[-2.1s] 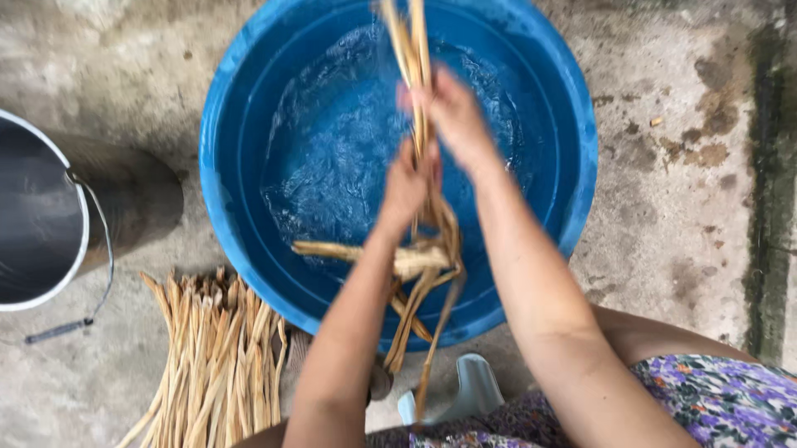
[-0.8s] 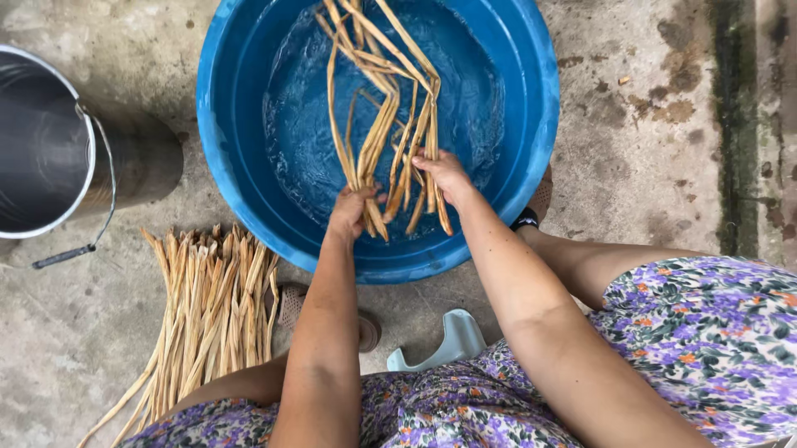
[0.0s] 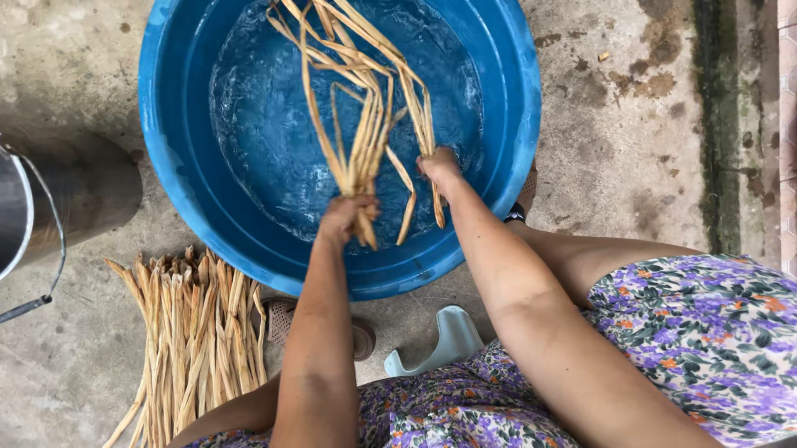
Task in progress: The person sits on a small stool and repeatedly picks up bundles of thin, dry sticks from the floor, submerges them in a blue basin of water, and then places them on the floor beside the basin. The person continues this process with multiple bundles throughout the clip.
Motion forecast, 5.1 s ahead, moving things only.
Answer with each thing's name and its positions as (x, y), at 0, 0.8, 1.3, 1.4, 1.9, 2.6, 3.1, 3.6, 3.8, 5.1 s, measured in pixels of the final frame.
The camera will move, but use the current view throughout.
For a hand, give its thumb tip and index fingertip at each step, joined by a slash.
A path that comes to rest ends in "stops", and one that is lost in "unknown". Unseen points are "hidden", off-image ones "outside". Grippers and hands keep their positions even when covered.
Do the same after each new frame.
bundle of thin tan dry sticks: (367, 100) (331, 71) (311, 62) (321, 68) (365, 94) (359, 85) (352, 97) (323, 103) (316, 124) (305, 74)
left hand: (377, 196)/(376, 192) (352, 194)/(355, 193) (369, 217)/(368, 214) (370, 217)/(372, 215) (370, 206)/(364, 200) (375, 189)/(370, 186) (354, 205)/(357, 201) (295, 212)/(286, 198) (265, 224)/(255, 198) (352, 195)/(353, 195)
right hand: (409, 163)/(410, 161) (342, 191)/(360, 188) (360, 217)/(369, 201) (361, 217)/(367, 208) (380, 203)/(386, 195) (359, 218)/(357, 211) (404, 118)/(398, 123) (373, 55)/(380, 21) (315, 82)/(307, 40) (292, 151)/(297, 149)

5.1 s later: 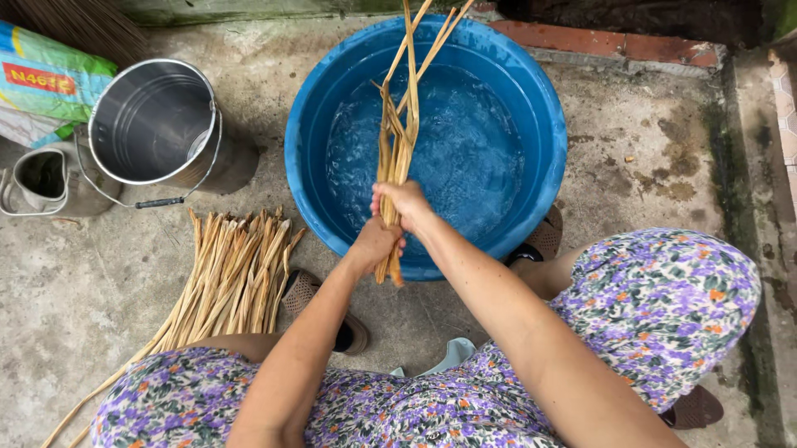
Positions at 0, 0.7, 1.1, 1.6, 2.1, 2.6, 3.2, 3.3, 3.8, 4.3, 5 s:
bundle of thin tan dry sticks: (398, 131) (371, 188) (400, 145) (422, 201) (418, 140) (387, 188) (412, 137) (412, 144) (404, 143) (395, 140) (400, 133)
left hand: (405, 227)/(405, 229) (268, 276)/(264, 285) (397, 221)/(387, 237) (333, 263)/(332, 249) (411, 234)/(398, 242) (291, 267)/(287, 260) (398, 238)/(392, 234) (400, 242)/(392, 242) (420, 245)/(415, 241) (430, 215)/(432, 219) (439, 236)/(440, 238)
right hand: (371, 180)/(375, 182) (544, 104)/(522, 119) (368, 188)/(370, 186) (529, 110)/(510, 117) (388, 180)/(391, 180) (548, 108)/(528, 115) (407, 235)/(416, 218) (423, 218)/(428, 205) (429, 211)/(427, 216) (435, 221)/(427, 215) (406, 215)/(411, 213)

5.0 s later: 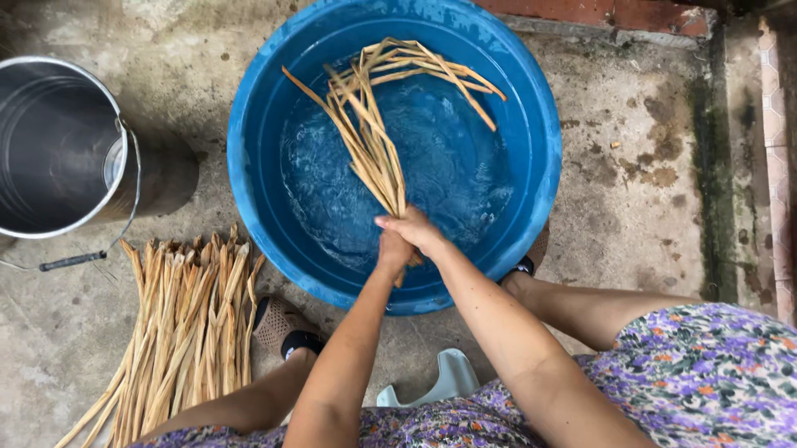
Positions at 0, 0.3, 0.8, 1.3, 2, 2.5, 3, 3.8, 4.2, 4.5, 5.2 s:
bundle of thin tan dry sticks: (365, 124) (365, 122) (378, 134) (401, 148) (600, 56) (644, 137) (629, 158) stops
bundle of thin tan dry sticks: hidden hidden hidden hidden hidden hidden hidden hidden hidden (192, 351) (134, 397)
left hand: (414, 226)/(415, 228) (394, 229)/(383, 222) (412, 202)/(406, 203) (324, 81)/(327, 87) outside (428, 109)/(421, 90) (49, 213)/(37, 195) (226, 321)/(166, 306) (237, 323)/(169, 302) (229, 318)/(193, 315) (170, 346)/(140, 346)
right hand: (378, 211)/(382, 206) (408, 198)/(412, 196) (407, 230)/(407, 226) (494, 177)/(500, 158) (633, 186)/(649, 169) (537, 230)/(538, 237) (554, 227)/(578, 220) (590, 117)/(574, 84) (604, 123)/(594, 89) (592, 117)/(578, 88) (548, 113)/(531, 86)

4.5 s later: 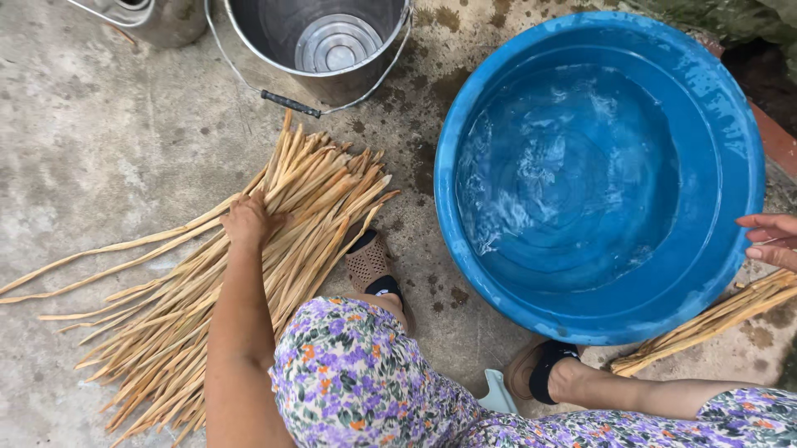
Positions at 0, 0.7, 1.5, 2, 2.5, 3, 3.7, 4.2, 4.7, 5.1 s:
bundle of thin tan dry sticks: (243, 230) (191, 241) (171, 227) (101, 36) (536, 62) (498, 117) (495, 112) (481, 121) (498, 149) (496, 150)
left hand: (292, 221)/(262, 199) (251, 217)/(224, 200) (217, 198)/(199, 176) (178, 54)/(143, 6) (568, 161)/(608, 151) (475, 192)/(446, 176) (487, 200)/(493, 202) (467, 186)/(480, 198) (488, 207)/(475, 209) (483, 199)/(500, 208)
right hand: (733, 248)/(731, 216) (693, 220)/(689, 188) (682, 218)/(678, 191) (673, 234)/(670, 203) (681, 265)/(676, 226) (600, 190)/(603, 187) (475, 212)/(501, 200) (470, 215)/(482, 195) (536, 211)/(525, 208) (493, 215)/(487, 212)

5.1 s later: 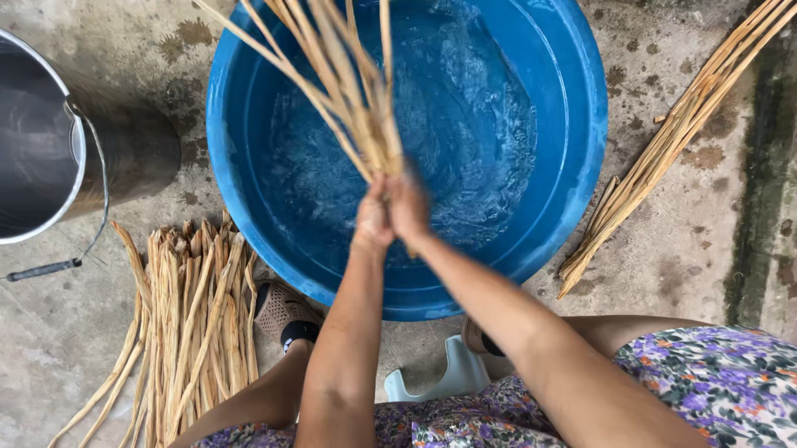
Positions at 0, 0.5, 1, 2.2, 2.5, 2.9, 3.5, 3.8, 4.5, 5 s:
bundle of thin tan dry sticks: (361, 112) (361, 103) (391, 94) (353, 128) (394, 131) (411, 164) (389, 157) (396, 168) (453, 170) (390, 92)
left hand: (375, 171)/(399, 166) (379, 166)/(391, 160) (440, 215)/(428, 202) (362, 166)/(390, 153) (399, 165)/(406, 168) (446, 221)/(444, 220) (391, 159)/(408, 148) (398, 157)/(409, 157) (468, 179)/(458, 165) (369, 176)/(326, 131)
right hand: (394, 180)/(390, 178) (386, 187)/(390, 172) (394, 153)/(403, 139) (365, 174)/(373, 146) (406, 156)/(411, 148) (410, 157)/(413, 167) (389, 160)/(388, 154) (393, 160)/(389, 157) (485, 38)/(459, 47) (430, 129)/(439, 114)

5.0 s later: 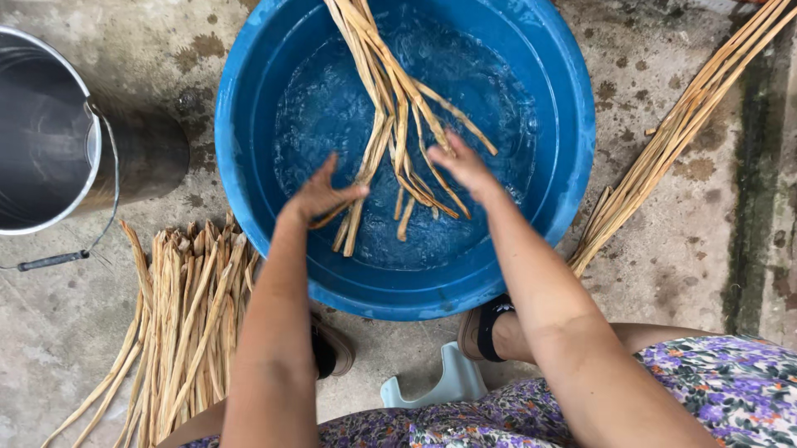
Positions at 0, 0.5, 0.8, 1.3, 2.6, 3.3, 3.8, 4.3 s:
bundle of thin tan dry sticks: (392, 106) (367, 125) (391, 140) (364, 104) (359, 78) (430, 186) (370, 131) (397, 213)
left hand: (370, 185)/(330, 142) (396, 190)/(387, 185) (426, 232)/(418, 226) (396, 205)/(394, 202) (404, 220)/(405, 216) (376, 302)/(360, 283) (294, 227)/(291, 249) (320, 340)/(307, 324)
right hand: (430, 140)/(439, 127) (406, 205)/(405, 205) (431, 241)/(428, 241) (490, 126)/(504, 104) (378, 205)/(384, 216) (435, 101)/(437, 107) (433, 109)/(417, 118) (432, 111)/(429, 120)

